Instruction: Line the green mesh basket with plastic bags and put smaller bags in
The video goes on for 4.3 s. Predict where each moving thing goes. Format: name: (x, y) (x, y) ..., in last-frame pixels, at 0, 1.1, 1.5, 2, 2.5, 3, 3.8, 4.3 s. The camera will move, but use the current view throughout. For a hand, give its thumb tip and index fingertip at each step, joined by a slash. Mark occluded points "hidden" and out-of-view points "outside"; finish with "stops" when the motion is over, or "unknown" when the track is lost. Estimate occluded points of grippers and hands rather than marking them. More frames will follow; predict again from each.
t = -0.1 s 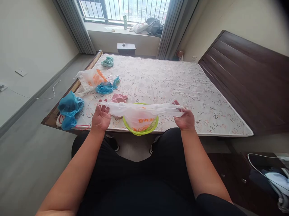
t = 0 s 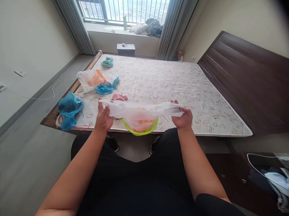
white plastic bag with orange print: (140, 116) (143, 122) (144, 123) (143, 123) (143, 125) (142, 123) (139, 127) (140, 124)
left hand: (107, 104)/(104, 97) (143, 113)/(140, 104) (144, 117)/(142, 113) (146, 118)/(143, 109) (146, 119)/(145, 121) (141, 117)/(139, 115) (142, 122)/(141, 122) (139, 121)/(141, 118)
right hand: (183, 107)/(179, 110) (140, 108)/(139, 109) (144, 102)/(144, 103) (146, 101)/(147, 106) (141, 108)/(135, 109) (144, 111)/(144, 112) (141, 121)/(136, 113) (141, 112)/(137, 117)

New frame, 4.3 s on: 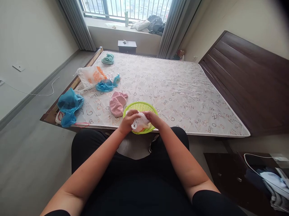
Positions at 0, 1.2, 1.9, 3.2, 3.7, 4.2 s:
white plastic bag with orange print: (141, 122) (139, 115) (139, 119) (127, 103) (89, 99) (94, 114)
small red plastic bag: hidden hidden hidden (134, 109) (95, 103) (100, 112)
left hand: (140, 119)/(142, 117) (130, 133)/(135, 130) (131, 132)/(128, 122) (127, 118)/(114, 104) (89, 104)/(87, 102) (115, 115)/(116, 115)
right hand: (142, 111)/(138, 115) (154, 101)/(155, 102) (154, 105)/(154, 107) (143, 80)/(139, 83) (142, 100)/(142, 93) (162, 119)/(162, 116)

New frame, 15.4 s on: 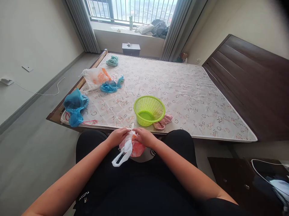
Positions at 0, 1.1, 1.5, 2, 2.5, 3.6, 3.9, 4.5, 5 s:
white plastic bag with orange print: (131, 146) (127, 130) (126, 132) (126, 132) (128, 139) (128, 132) (128, 133) (129, 141) (127, 134)
small red plastic bag: (137, 148) (121, 140) (120, 140) (119, 140) (113, 143) (117, 140) (117, 140) (118, 146) (118, 142)
pink cloth: (164, 122) (164, 122) (164, 122) (164, 122) (164, 122) (166, 118) (167, 118) (126, 87) (122, 111)
left hand: (128, 133)/(130, 134) (97, 116)/(98, 117) (104, 118)/(106, 118) (105, 119)/(106, 118) (103, 119)/(106, 119) (104, 119)/(106, 118) (105, 118)/(106, 118) (115, 124)/(117, 124) (108, 120)/(109, 121)
right hand: (134, 137)/(132, 132) (158, 123)/(156, 123) (150, 130)/(145, 126) (137, 135)/(135, 138) (138, 135)/(136, 136) unknown

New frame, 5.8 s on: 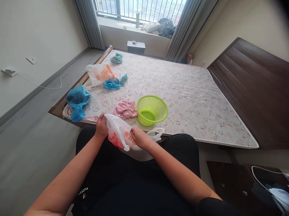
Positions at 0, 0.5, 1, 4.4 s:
white plastic bag with orange print: (123, 133) (125, 134) (131, 125) hidden
small red plastic bag: (116, 140) (117, 141) hidden (123, 100)
left hand: (107, 115)/(108, 117) (106, 114)/(108, 116) (112, 117)/(118, 120) unknown
right hand: (131, 134)/(130, 134) (136, 129)/(135, 131) (143, 118)/(143, 119) (132, 104)/(135, 104)

